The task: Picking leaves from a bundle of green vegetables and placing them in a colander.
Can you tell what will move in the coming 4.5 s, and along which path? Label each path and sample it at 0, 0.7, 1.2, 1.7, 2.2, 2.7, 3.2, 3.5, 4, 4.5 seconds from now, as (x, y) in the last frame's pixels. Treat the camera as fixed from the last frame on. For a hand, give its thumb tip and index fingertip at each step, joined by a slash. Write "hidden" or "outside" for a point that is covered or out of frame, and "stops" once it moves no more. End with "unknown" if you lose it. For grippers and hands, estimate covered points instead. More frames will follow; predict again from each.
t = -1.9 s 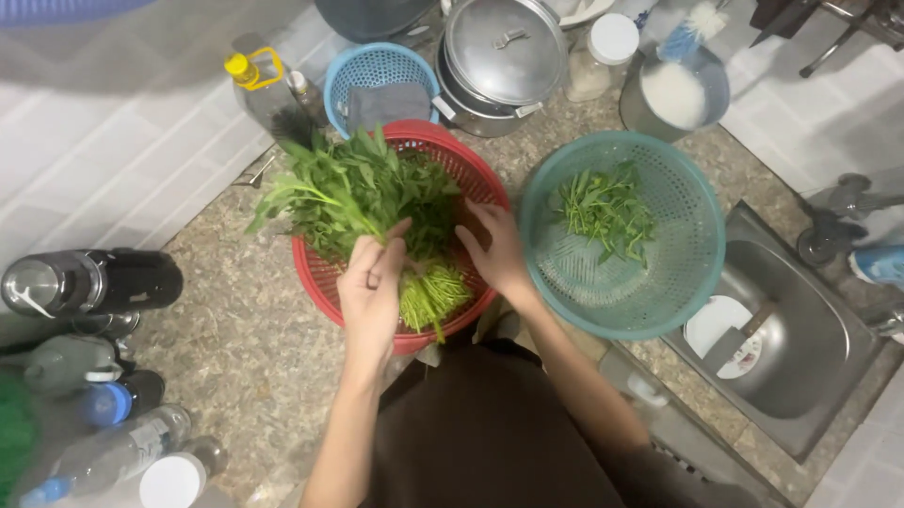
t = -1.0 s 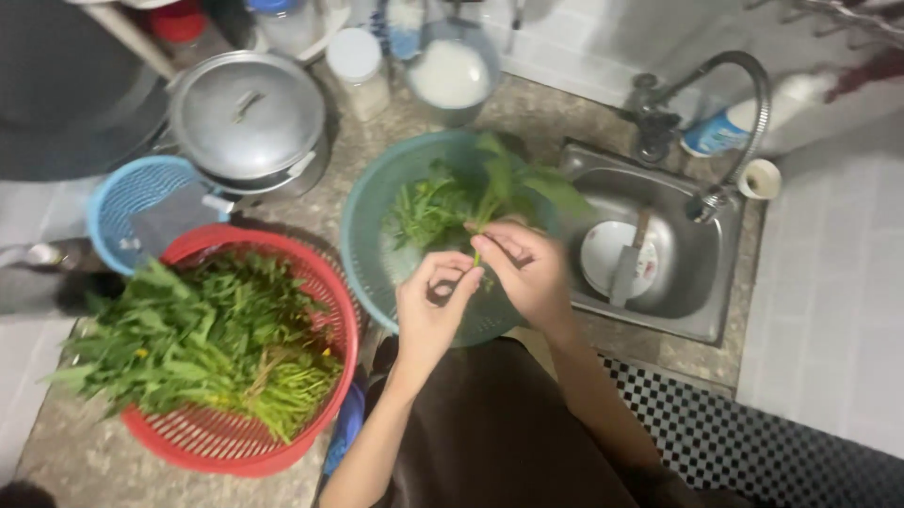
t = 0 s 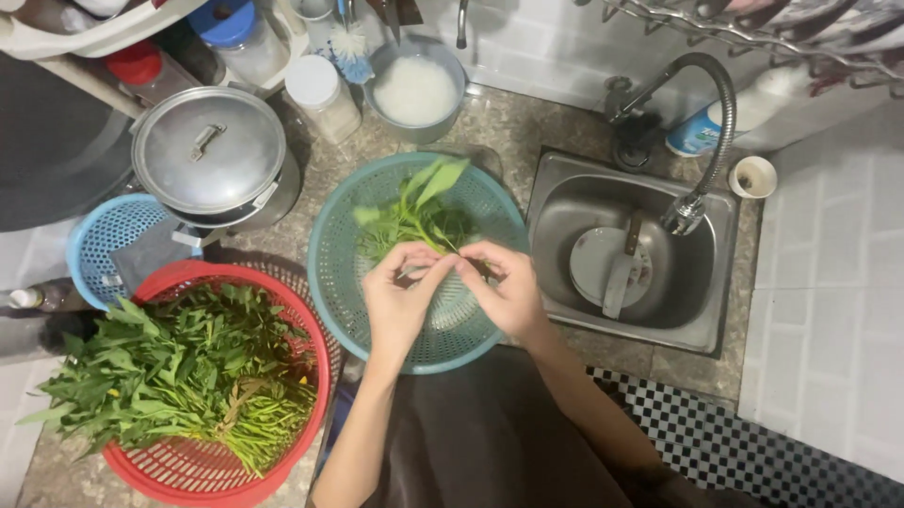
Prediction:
leafy green vegetable stem: (446, 243) (464, 259) (469, 258) (451, 250) (451, 248) (435, 268) (440, 310) (448, 292) (380, 308) (181, 465)
left hand: (449, 262)/(438, 251) (415, 269)/(416, 265) (478, 297)/(473, 279) (456, 273)/(441, 252) (450, 288)/(422, 259) (427, 276)/(427, 275) (384, 254)/(389, 241) (399, 268)/(379, 250) (381, 329)/(397, 317) (187, 476)/(189, 470)
right hand: (459, 266)/(455, 258) (470, 273)/(458, 252) (469, 252)/(480, 243) (480, 239)/(468, 235) (462, 267)/(451, 265) (442, 283)/(434, 280) (438, 305)/(425, 312) (448, 296)/(436, 282) (398, 296)/(389, 294) (278, 403)/(268, 391)

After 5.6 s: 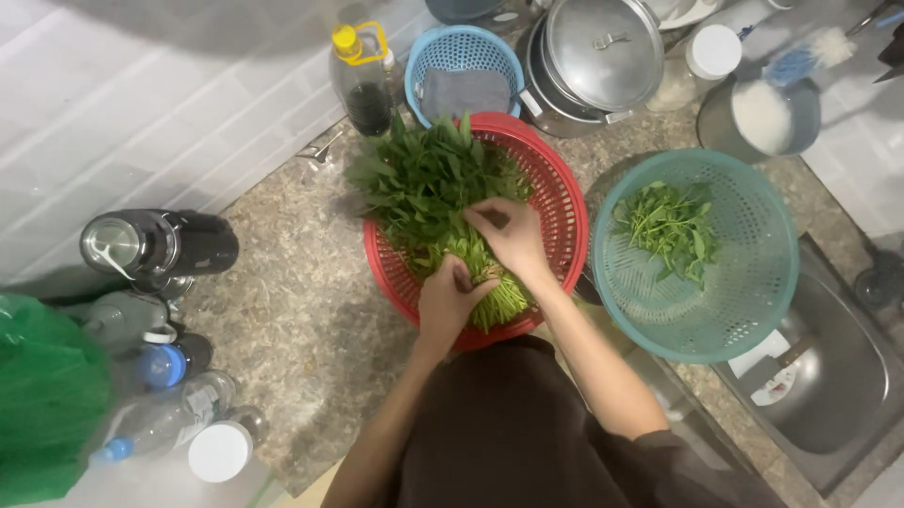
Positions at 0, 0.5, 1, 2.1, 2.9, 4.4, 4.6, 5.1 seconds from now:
leafy green vegetable stem: (465, 219) (479, 168) (593, 226) (823, 316) (802, 327) (768, 304) (750, 308) (773, 313)
left hand: (496, 283)/(463, 281) (490, 280)/(459, 277) (589, 268)/(580, 248) (813, 322)/(819, 308) (738, 304)/(742, 316) (761, 302)/(760, 296) (746, 285)/(749, 287) (655, 255)/(651, 237)
right hand: (471, 216)/(473, 209) (486, 151)/(478, 139) (608, 232)/(590, 225) (814, 331)/(805, 324) (833, 312)/(827, 290) (768, 314)/(767, 309) (758, 316)/(748, 310) (777, 322)/(770, 309)

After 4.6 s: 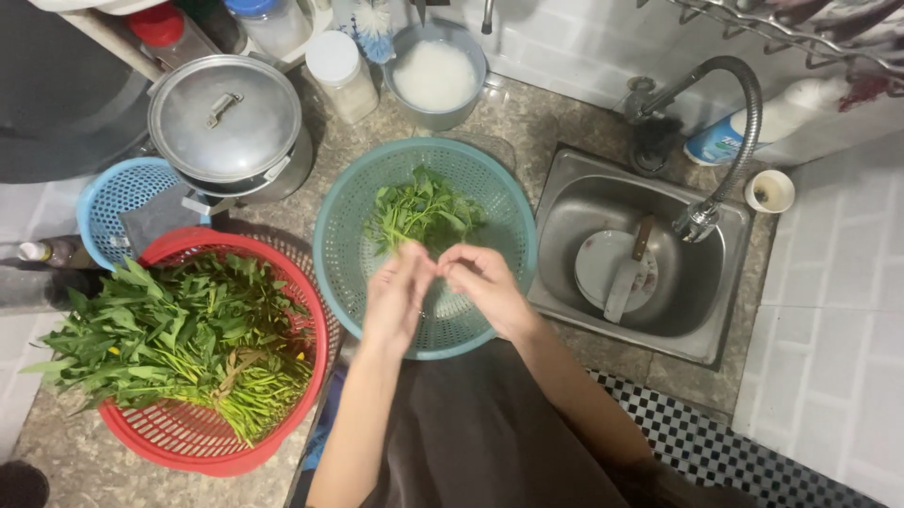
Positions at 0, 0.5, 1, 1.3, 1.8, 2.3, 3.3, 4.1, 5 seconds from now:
leafy green vegetable stem: (436, 265) (457, 256) (372, 299) (261, 387) hidden hidden hidden hidden hidden
leafy green vegetable stem: hidden hidden hidden hidden hidden hidden (186, 361) (60, 339) (409, 280)
left hand: (417, 252)/(426, 249) (380, 258)/(366, 245) (378, 310)/(378, 302) (255, 391)/(257, 383) (199, 457)/(195, 451) (244, 387)/(238, 395) (254, 396)/(240, 395) (182, 393)/(187, 380) (396, 289)/(397, 278)
right hand: (445, 268)/(438, 267) (462, 262)/(455, 253) (367, 285)/(355, 280) (288, 330)/(275, 328) (207, 365)/(208, 357) (205, 369)/(214, 356) (190, 368)/(188, 358) (78, 336)/(63, 325) (423, 305)/(419, 296)

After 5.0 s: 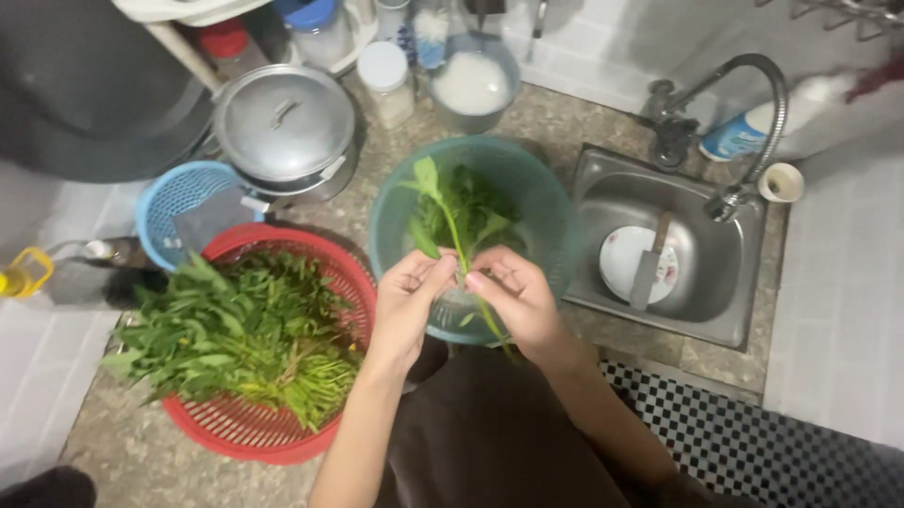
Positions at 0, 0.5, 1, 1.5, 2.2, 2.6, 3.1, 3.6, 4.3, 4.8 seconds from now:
leafy green vegetable stem: (460, 257) (531, 255) (546, 228) (518, 230) (512, 268) (530, 239) (507, 241) (508, 235) (496, 263) (531, 270)
left hand: (448, 266)/(448, 255) (532, 283)/(527, 262) (541, 263)/(537, 246) (510, 238)/(503, 218) (414, 201)/(415, 198) (525, 284)/(524, 262) (527, 270)/(530, 253) (518, 265)/(503, 247) (492, 261)/(489, 248) (436, 236)/(434, 231)
right hand: (474, 280)/(470, 272) (545, 256)/(547, 250) (561, 238)/(553, 224) (527, 248)/(524, 237) (523, 270)/(509, 265) (547, 229)/(535, 213) (531, 246)/(522, 238) (524, 260)/(514, 248) (505, 271)/(496, 273) (532, 254)/(512, 245)

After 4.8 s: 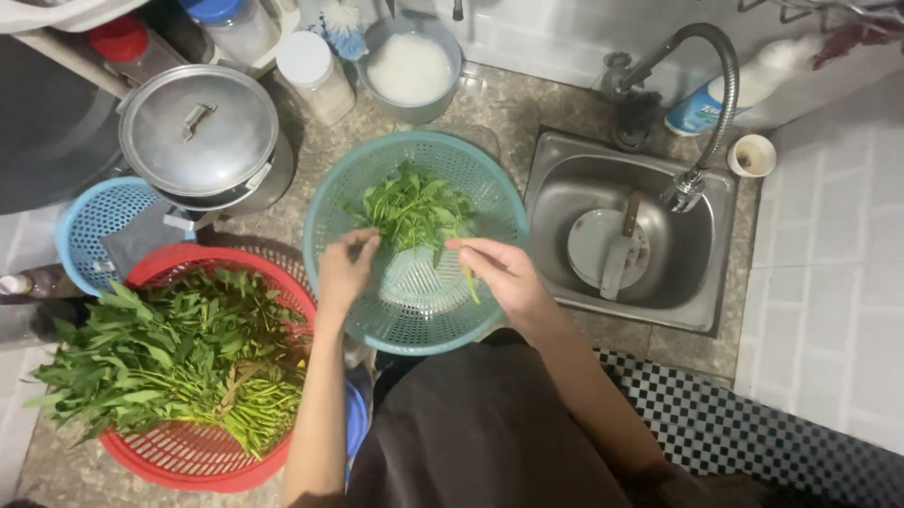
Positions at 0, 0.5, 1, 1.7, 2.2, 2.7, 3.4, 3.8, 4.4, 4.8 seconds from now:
leafy green vegetable stem: (466, 272) (359, 323) (171, 446) hidden hidden hidden hidden hidden hidden hidden
leafy green vegetable stem: hidden hidden hidden hidden (151, 363) outside (279, 288) (424, 219) (444, 251) (461, 238)
left hand: (374, 238)/(374, 231) (345, 328)/(354, 313) (195, 456)/(177, 458) (225, 396)/(218, 410) (243, 400)/(224, 416) (205, 422)/(189, 435) (262, 349)/(261, 342) (237, 350)/(230, 338) (332, 306)/(322, 295) (453, 281)/(467, 266)
right hand: (465, 256)/(446, 247) (363, 306)/(352, 298) (266, 357)/(276, 370) (171, 382)/(167, 373) (147, 360)/(148, 348) outside (290, 261)/(281, 253) (433, 212)/(425, 206) (458, 239)/(448, 227) (470, 247)/(455, 235)

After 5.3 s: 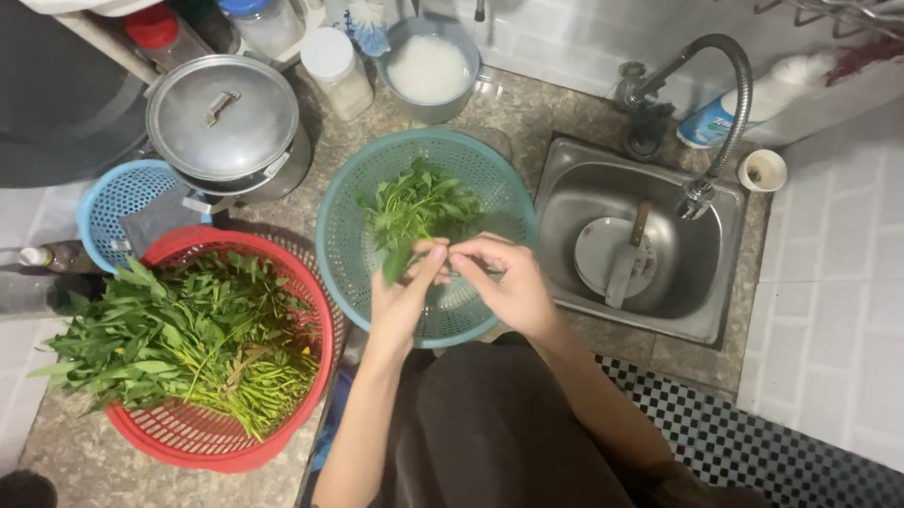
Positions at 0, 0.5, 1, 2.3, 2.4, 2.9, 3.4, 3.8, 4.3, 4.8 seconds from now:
leafy green vegetable stem: (438, 246) (430, 242) (452, 235) (449, 258) (449, 259) (450, 254) (446, 266) (416, 275) (219, 412) hidden
left hand: (439, 254)/(441, 242) (439, 243)/(438, 236) (407, 226)/(388, 209) (438, 245)/(438, 234) (439, 246)/(438, 233) (441, 247)/(440, 236) (395, 222)/(378, 207) (424, 291)/(416, 265) (221, 421)/(204, 423) (189, 436)/(191, 436)
right hand: (457, 261)/(450, 250) (451, 250)/(447, 247) (463, 240)/(449, 226) (453, 253)/(442, 245) (452, 255)/(442, 249) (447, 260)/(447, 257) (449, 266)/(438, 260) (422, 263)/(412, 257) (274, 366)/(263, 358) (198, 366)/(195, 358)

